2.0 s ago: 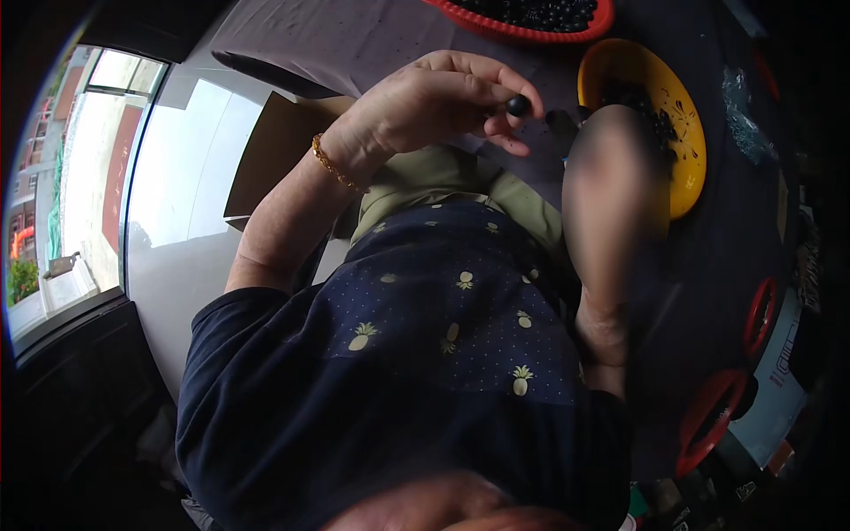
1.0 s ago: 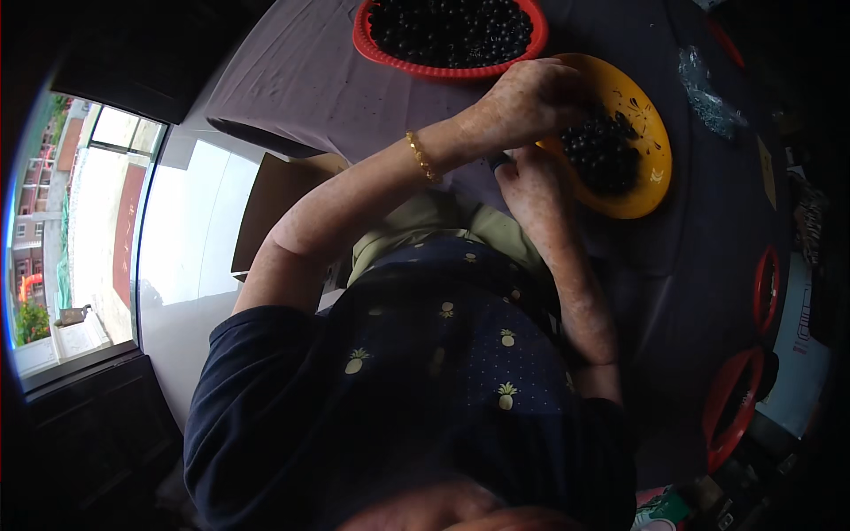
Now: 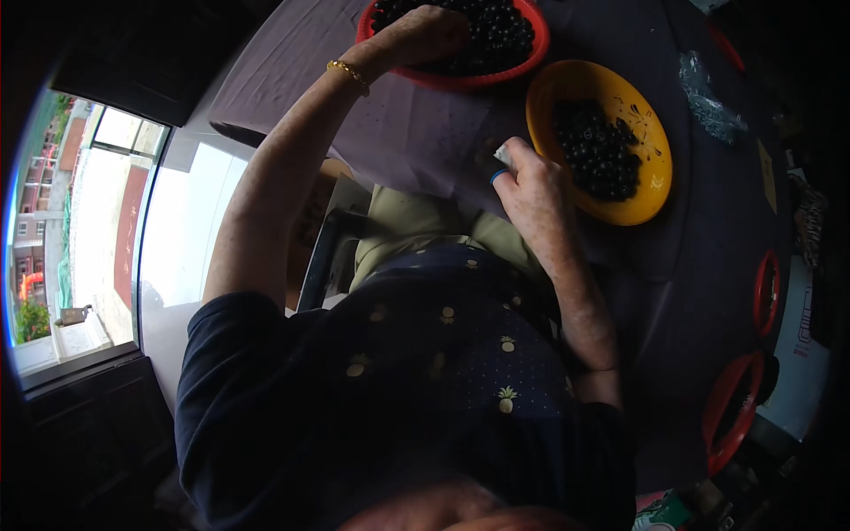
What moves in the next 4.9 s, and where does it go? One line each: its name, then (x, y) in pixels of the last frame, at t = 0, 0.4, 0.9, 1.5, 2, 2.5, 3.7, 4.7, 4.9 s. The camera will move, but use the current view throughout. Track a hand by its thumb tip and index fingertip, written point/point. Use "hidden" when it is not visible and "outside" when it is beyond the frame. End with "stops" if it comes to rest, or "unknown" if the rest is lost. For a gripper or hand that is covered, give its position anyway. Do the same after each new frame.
small blade with wrapped handle: (502, 154) (524, 146) (543, 163) (544, 165) (546, 164) (522, 171) (552, 160) (536, 169) (523, 177)
small round black berry: hidden (468, 60) (501, 131) (514, 149) (517, 151) (503, 152) (524, 146) (513, 160) (506, 157)
left hand: (452, 42)/(458, 36) (454, 62)/(470, 53) (489, 136)/(503, 117) (505, 163)/(518, 137) (504, 160)/(516, 143) (492, 156)/(513, 146) (510, 147)/(532, 137) (502, 150)/(524, 148) (494, 150)/(519, 156)
right hand: (508, 170)/(502, 158) (510, 158)/(519, 154) (512, 166)/(522, 159) (519, 165)/(525, 167) (507, 165)/(534, 175) (497, 174)/(520, 182) (514, 169)/(546, 169) (516, 178)/(535, 176) (506, 183)/(525, 181)

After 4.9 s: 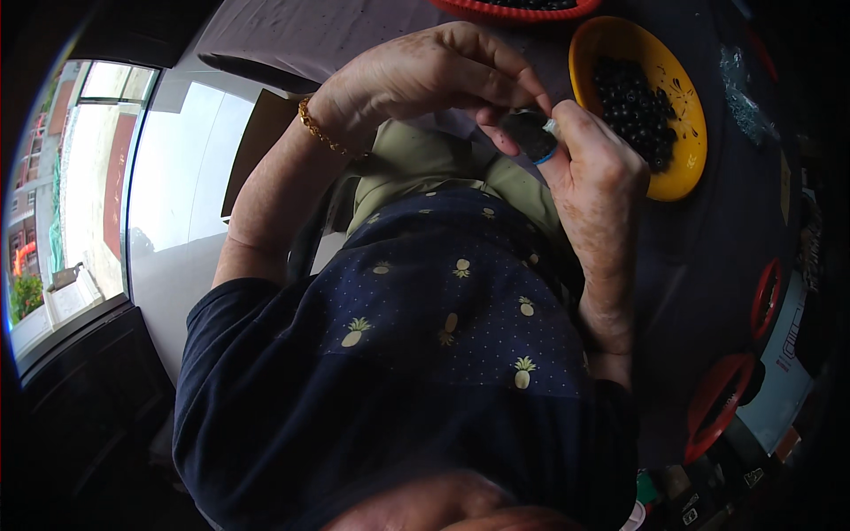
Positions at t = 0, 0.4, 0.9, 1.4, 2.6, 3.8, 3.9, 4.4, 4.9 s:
small blade with wrapped handle: (550, 126) (549, 142) (545, 151) (539, 148) hidden (551, 102) (536, 101) (515, 99) (516, 103)
small round black berry: (535, 99) (519, 91) (517, 85) (525, 64) (546, 88) (522, 31) hidden hidden hidden
left hand: (520, 89)/(549, 102) (505, 73)/(540, 95) (490, 65)/(530, 83) (506, 51)/(543, 68) (537, 76)/(553, 84) (507, 17)/(533, 23) (525, 17)/(541, 7) (616, 58)/(625, 46) outside
right hand: (528, 130)/(552, 131) (535, 140)/(556, 139) (534, 147)/(526, 91) (532, 146)/(526, 88) (548, 116)/(572, 115) (542, 112)/(556, 102) (532, 117)/(542, 102) (513, 117)/(517, 95) (512, 117)/(518, 105)

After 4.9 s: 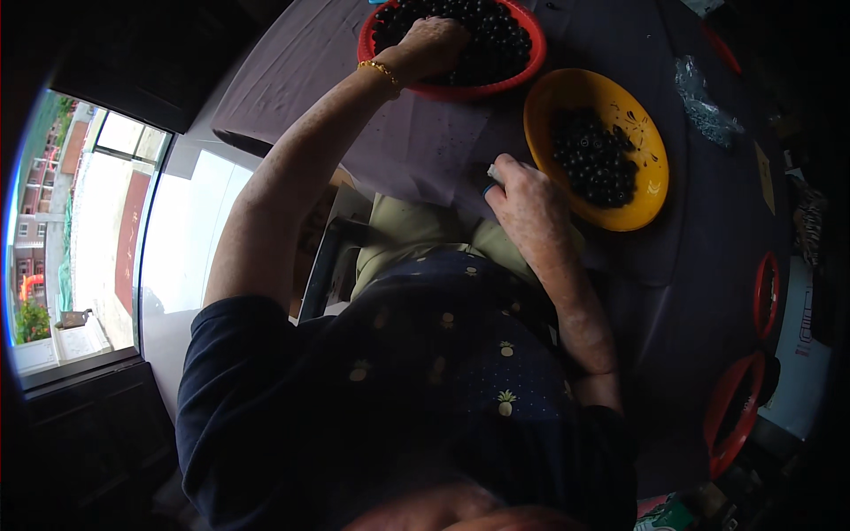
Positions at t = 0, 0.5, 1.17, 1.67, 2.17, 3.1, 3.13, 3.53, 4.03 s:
small blade with wrapped handle: (494, 173) (518, 156) (531, 151) (531, 151) (536, 158) (547, 156) stops
small round black berry: hidden hidden (469, 95) (473, 114) (483, 120) (512, 139) (511, 140) (516, 144) (514, 148)
left hand: (453, 47)/(453, 45) (477, 45)/(477, 42) (453, 91)/(486, 79) (454, 104)/(480, 98) (477, 126)/(497, 107) (500, 156)/(510, 125) (500, 157)/(511, 126) (505, 159)/(518, 131) (503, 163)/(518, 135)
right hand: (492, 186)/(496, 174) (515, 170)/(517, 160) (519, 162)/(530, 156) (522, 175)/(527, 160) (518, 162)/(522, 153) (507, 166)/(531, 161) (509, 165)/(533, 160) (507, 165)/(536, 167) (505, 166)/(534, 170)

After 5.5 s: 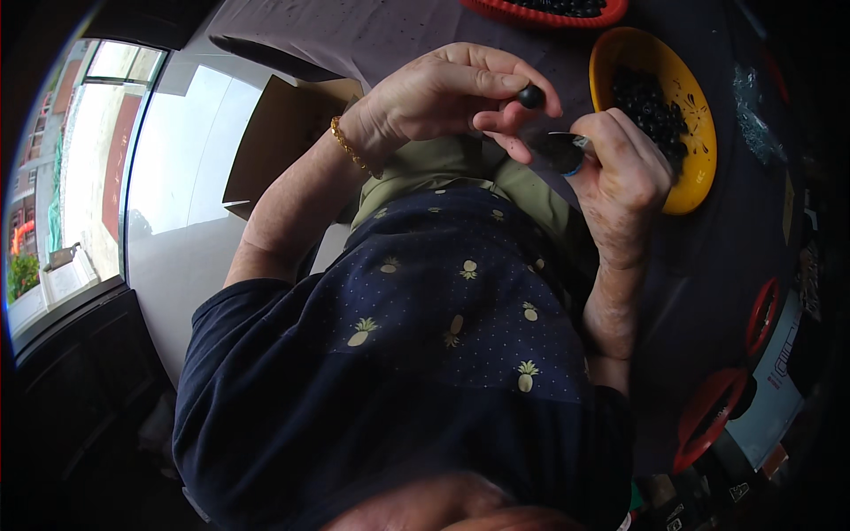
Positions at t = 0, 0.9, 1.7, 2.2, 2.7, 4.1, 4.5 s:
small blade with wrapped handle: (579, 141) (579, 119) (548, 128) (576, 130) (582, 119) (562, 122) (552, 122)
small round black berry: (531, 96) (553, 95) (532, 67) (540, 72) (550, 94) (539, 100) (537, 95)
left hand: (525, 81)/(552, 108) (549, 85)/(570, 104) (520, 55)/(550, 66) (530, 60)/(561, 71) (544, 82)/(572, 98) (533, 84)/(554, 107) (532, 97)/(544, 115)
right hand: (535, 138)/(577, 143) (550, 119)/(580, 129) (534, 119)/(551, 69) (534, 117)/(572, 103) (533, 120)/(577, 132) (531, 129)/(562, 134) (528, 130)/(553, 128)

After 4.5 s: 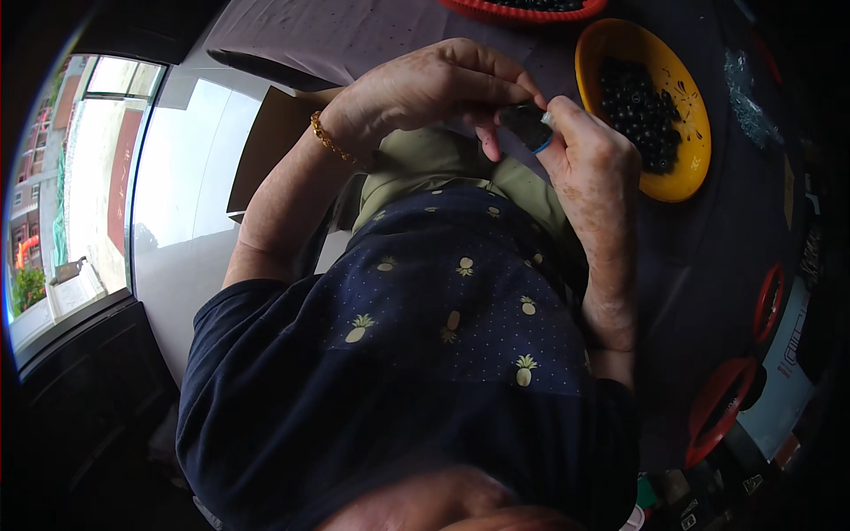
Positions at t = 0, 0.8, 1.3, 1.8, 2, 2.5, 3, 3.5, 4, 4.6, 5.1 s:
small blade with wrapped handle: (546, 118) (553, 145) (551, 119) (573, 120) (582, 120) (603, 121) (584, 115) (589, 111) (619, 117) (583, 116) hidden
small round black berry: (529, 92) (526, 81) (532, 69) hidden hidden hidden hidden hidden hidden hidden hidden
small round black berry: hidden hidden hidden hidden hidden hidden hidden hidden (577, 74) (552, 84) (556, 84)
left hand: (524, 95)/(537, 112) (512, 68)/(545, 82) (523, 56)/(548, 64) (613, 82)/(631, 68) outside outside outside outside (552, 62)/(580, 67) (546, 87)/(553, 75) (544, 97)/(550, 69)
right hand: (523, 128)/(547, 124) (542, 139)/(543, 82) (556, 125)/(556, 65) (611, 119)/(631, 98) (597, 109)/(614, 93) (565, 103)/(584, 90) (555, 103)/(575, 90) (563, 100)/(582, 89) (568, 96)/(595, 68) (563, 110)/(567, 75) (546, 103)/(577, 105)

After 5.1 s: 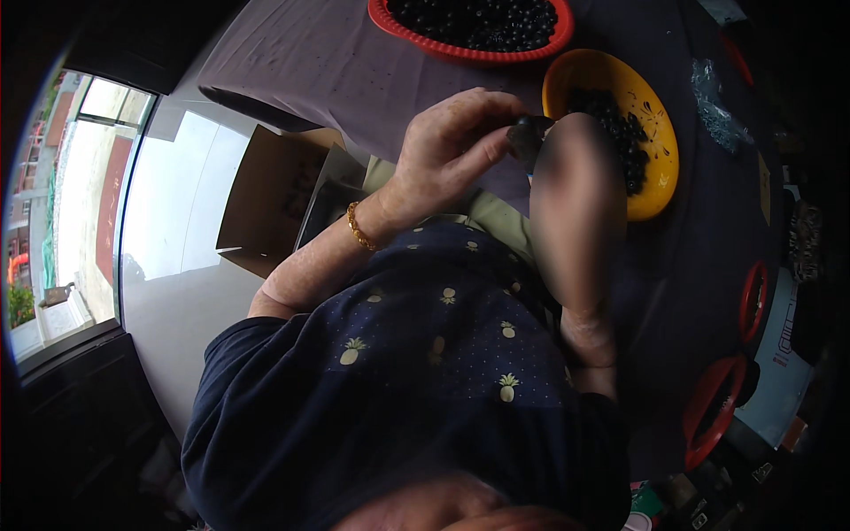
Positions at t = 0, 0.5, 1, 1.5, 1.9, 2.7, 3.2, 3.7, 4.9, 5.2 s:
small blade with wrapped handle: hidden hidden hidden hidden hidden (524, 167) (542, 166) (523, 169) (520, 157) (519, 157)
small round black berry: (525, 123) (523, 123) hidden hidden hidden (498, 159) (493, 151) (497, 120) hidden hidden
left hand: (514, 136)/(520, 109) (515, 135)/(518, 111) (506, 139)/(512, 106) (495, 140)/(513, 109) (508, 139)/(521, 116) (487, 152)/(511, 160) (484, 141)/(510, 160) (489, 109)/(515, 121) (508, 5)/(502, 4) (477, 8)/(472, 6)
right hand: (516, 141)/(544, 141) (507, 145)/(545, 152) (511, 142)/(547, 149) (519, 142)/(545, 142) (515, 142)/(545, 149) (485, 177)/(527, 175) (511, 171)/(538, 168) (522, 165)/(514, 118) (518, 171)/(525, 156) (517, 170)/(524, 157)

